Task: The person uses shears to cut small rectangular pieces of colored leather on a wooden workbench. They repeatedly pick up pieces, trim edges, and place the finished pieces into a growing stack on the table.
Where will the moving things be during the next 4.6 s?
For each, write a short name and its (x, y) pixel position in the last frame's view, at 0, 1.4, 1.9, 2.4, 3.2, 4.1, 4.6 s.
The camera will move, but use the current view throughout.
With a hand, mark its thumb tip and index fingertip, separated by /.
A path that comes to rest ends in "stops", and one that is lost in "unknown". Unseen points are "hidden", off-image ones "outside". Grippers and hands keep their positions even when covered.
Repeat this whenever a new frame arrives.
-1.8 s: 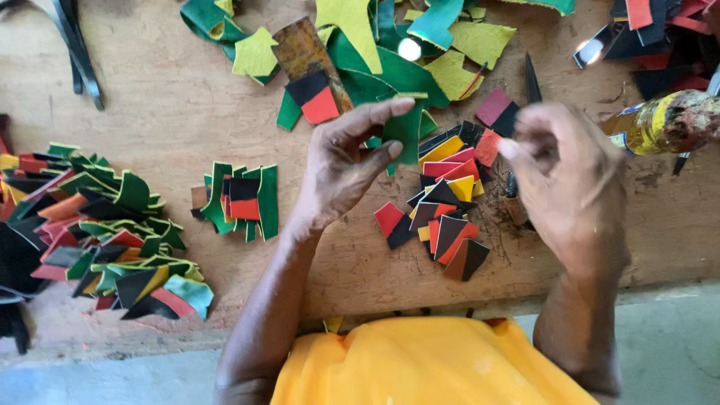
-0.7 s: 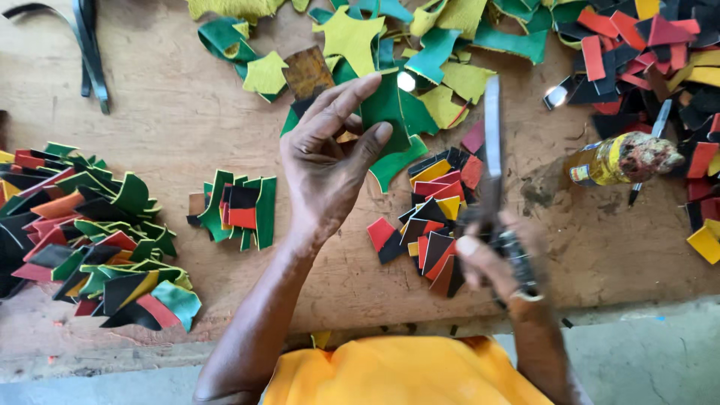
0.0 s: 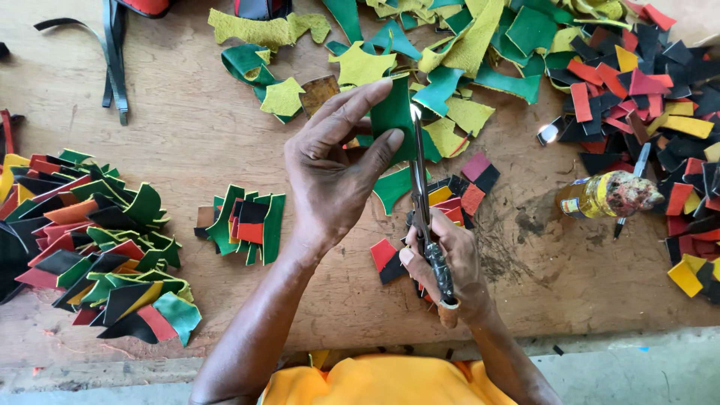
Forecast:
black-handled metal shears: (422, 202) (422, 202) (420, 203) (431, 204) (427, 205) (425, 197) (432, 192)
green leather strip: (393, 118) (401, 123) (399, 124) (413, 134) (408, 138) (409, 139) (414, 145)
left hand: (399, 139)/(385, 83) (405, 144)/(396, 88) (402, 144)/(393, 90) (415, 158)/(406, 101) (413, 159)/(403, 102) (412, 161)/(410, 110) (417, 167)/(418, 115)
right hand: (401, 253)/(412, 242) (404, 249)/(409, 241) (404, 250)/(409, 245) (405, 242)/(413, 233) (402, 251)/(404, 226) (403, 235)/(411, 227) (408, 227)/(413, 224)

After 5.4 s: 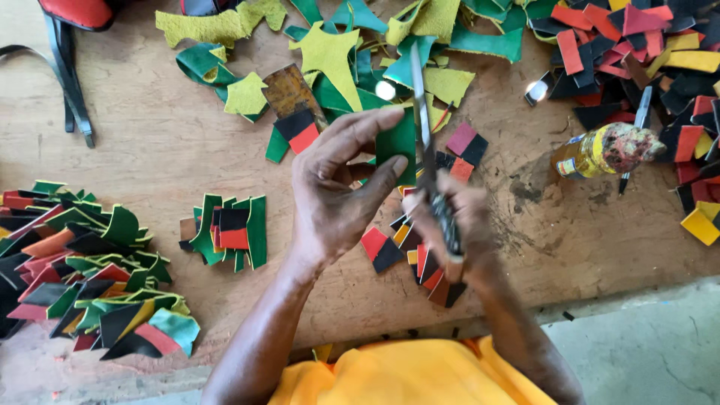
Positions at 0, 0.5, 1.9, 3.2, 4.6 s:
black-handled metal shears: (426, 158) (480, 138) (463, 141) stops
green leather strip: (397, 143) (394, 142) (390, 158) (386, 162) (383, 161)
left hand: (401, 164)/(397, 110) (400, 163)/(392, 104) (327, 140)/(288, 108) (384, 168)/(379, 147) (377, 160)/(356, 149)
right hand: (412, 193)/(428, 201) (470, 181)/(497, 160) (394, 172)/(401, 145) (393, 174)/(407, 160) (389, 170)/(400, 155)

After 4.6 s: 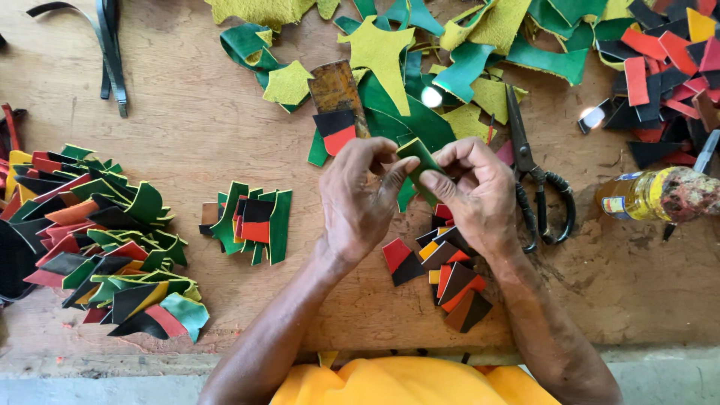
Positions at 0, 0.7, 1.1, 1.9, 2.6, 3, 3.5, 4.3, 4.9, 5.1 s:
green leather strip: (421, 164) (418, 175) (415, 186) (420, 166) (432, 157) (423, 165) (413, 162) (402, 196) (299, 232) (297, 227)
black and red leather patch: (336, 132) (336, 132) (336, 132) (347, 133) (398, 159) (391, 168) (379, 168) (359, 184) (283, 218) (279, 209)
stained brown rectangular plate: (336, 101) (336, 101) (336, 101) (355, 120) (406, 135) (405, 143) (389, 151) (391, 177) stops
left hand: (414, 163)/(392, 149) (420, 173)/(398, 182) (416, 172)/(396, 177) (357, 134)/(328, 109) (399, 163)/(405, 150) (409, 174)/(407, 158) (400, 169)/(398, 159) (355, 173)/(353, 163) (287, 218)/(272, 210) (283, 216)/(271, 206)
right hand: (425, 174)/(440, 159) (417, 191)/(422, 175) (415, 191)/(421, 165) (424, 177)/(456, 141) (438, 161)/(449, 137) (430, 165)/(439, 141) (433, 164)/(435, 149) (422, 187)/(422, 166) (308, 211)/(308, 203) (297, 203)/(291, 195)

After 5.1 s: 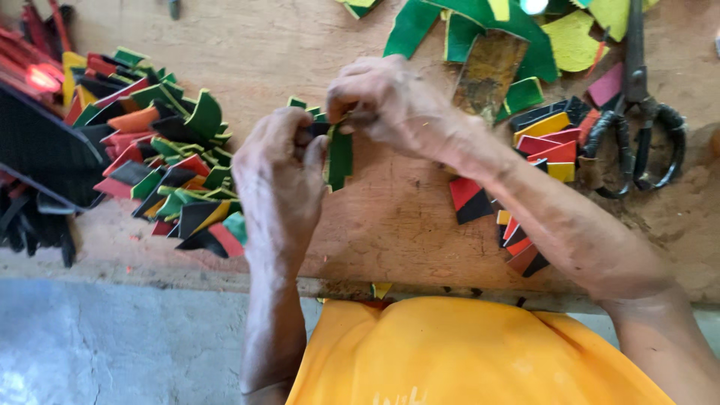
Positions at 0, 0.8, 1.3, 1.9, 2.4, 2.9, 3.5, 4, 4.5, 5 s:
black-handled metal shears: (634, 84) (634, 84) (634, 84) (634, 84) (634, 84) (634, 84) (634, 84) (694, 109) (593, 146) outside
stained brown rectangular plate: (488, 79) (488, 79) (467, 51) (496, 63) (497, 71) (490, 78) (469, 133) stops
black and red leather patch: (470, 200) (470, 200) (470, 200) (504, 94) (481, 82) (483, 91) (470, 97) (460, 113) (513, 73) (540, 83)
left hand: (324, 139)/(311, 126) (458, 134)/(437, 92) (455, 86)/(449, 57) (464, 87)/(453, 58) (477, 92)/(461, 67) (478, 101)/(466, 70) (460, 102)/(442, 32) (464, 84)/(459, 75) (505, 32)/(518, 18) (537, 97)/(547, 70)
right hand: (340, 125)/(333, 116) (560, 82)/(554, 68) (476, 207)/(472, 157) (522, 102)/(540, 82) (542, 99)/(552, 71) (525, 88)/(540, 70) (617, 142)/(648, 127) (635, 165)/(653, 133) (512, 198)/(515, 183) (542, 127)/(560, 114)

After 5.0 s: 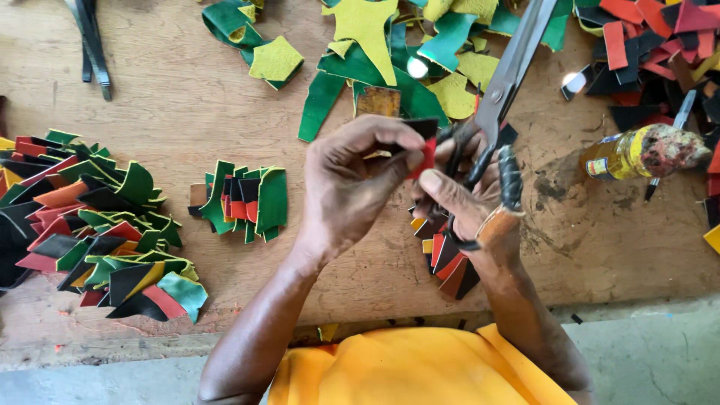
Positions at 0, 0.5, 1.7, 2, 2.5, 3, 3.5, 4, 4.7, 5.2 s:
black-handled metal shears: (492, 110) (423, 169) (419, 163) (420, 161) (435, 153) (528, 156) (525, 149) stops
stained brown rectangular plate: (378, 107) (378, 107) (378, 107) (378, 107) (378, 107) (378, 107) (381, 124) (332, 104) (376, 127) (397, 143)
black and red leather patch: (422, 146) (403, 98) (403, 110) (406, 112) (399, 117) (368, 140) (359, 129) (317, 111) (357, 133) (380, 150)
flared green leather scrap: (402, 140) (402, 140) (402, 140) (402, 140) (402, 140) (402, 140) (402, 140) (380, 141) (420, 132) (413, 138)
left hand: (419, 155)/(421, 137) (405, 113)/(401, 68) (405, 121)/(405, 76) (404, 121)/(407, 80) (402, 131)/(383, 75) (372, 149)/(350, 111) (363, 129)/(344, 108) (312, 111)/(298, 82) (353, 131)/(347, 104) (377, 147)/(371, 119)
right hand: (433, 177)/(446, 167) (399, 232)/(397, 196) (397, 209)/(403, 207) (398, 205)/(405, 204) (410, 199)/(429, 198) (512, 195)/(538, 195) (511, 170)/(523, 150) (379, 157)/(378, 127) (432, 121)/(430, 101) (417, 123)/(418, 107)

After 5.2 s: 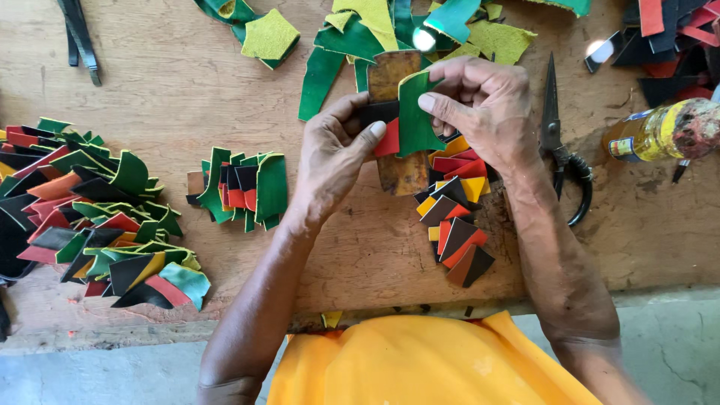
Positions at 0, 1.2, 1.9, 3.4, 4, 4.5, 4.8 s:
stained brown rectangular plate: (398, 121) (391, 131) (392, 131) (380, 130) (381, 130) (385, 148) (385, 148)
black and red leather patch: (382, 126) (377, 127) (376, 131) (362, 133) (366, 131) (367, 137) (367, 137)
flared green leather scrap: (417, 115) (412, 140) (413, 139) (396, 136) (397, 139) (410, 117) (405, 125)
left hand: (380, 123)/(373, 91) (396, 132)/(385, 103) (397, 135)/(382, 110) (384, 132)/(375, 109) (385, 132)/(381, 109) (389, 125)/(344, 66) (399, 138)/(377, 92)
right hand: (424, 96)/(425, 77) (412, 107)/(422, 95) (415, 94)/(431, 106) (405, 129)/(410, 121) (407, 125)/(412, 121) (426, 104)/(428, 97) (429, 104)/(433, 95)

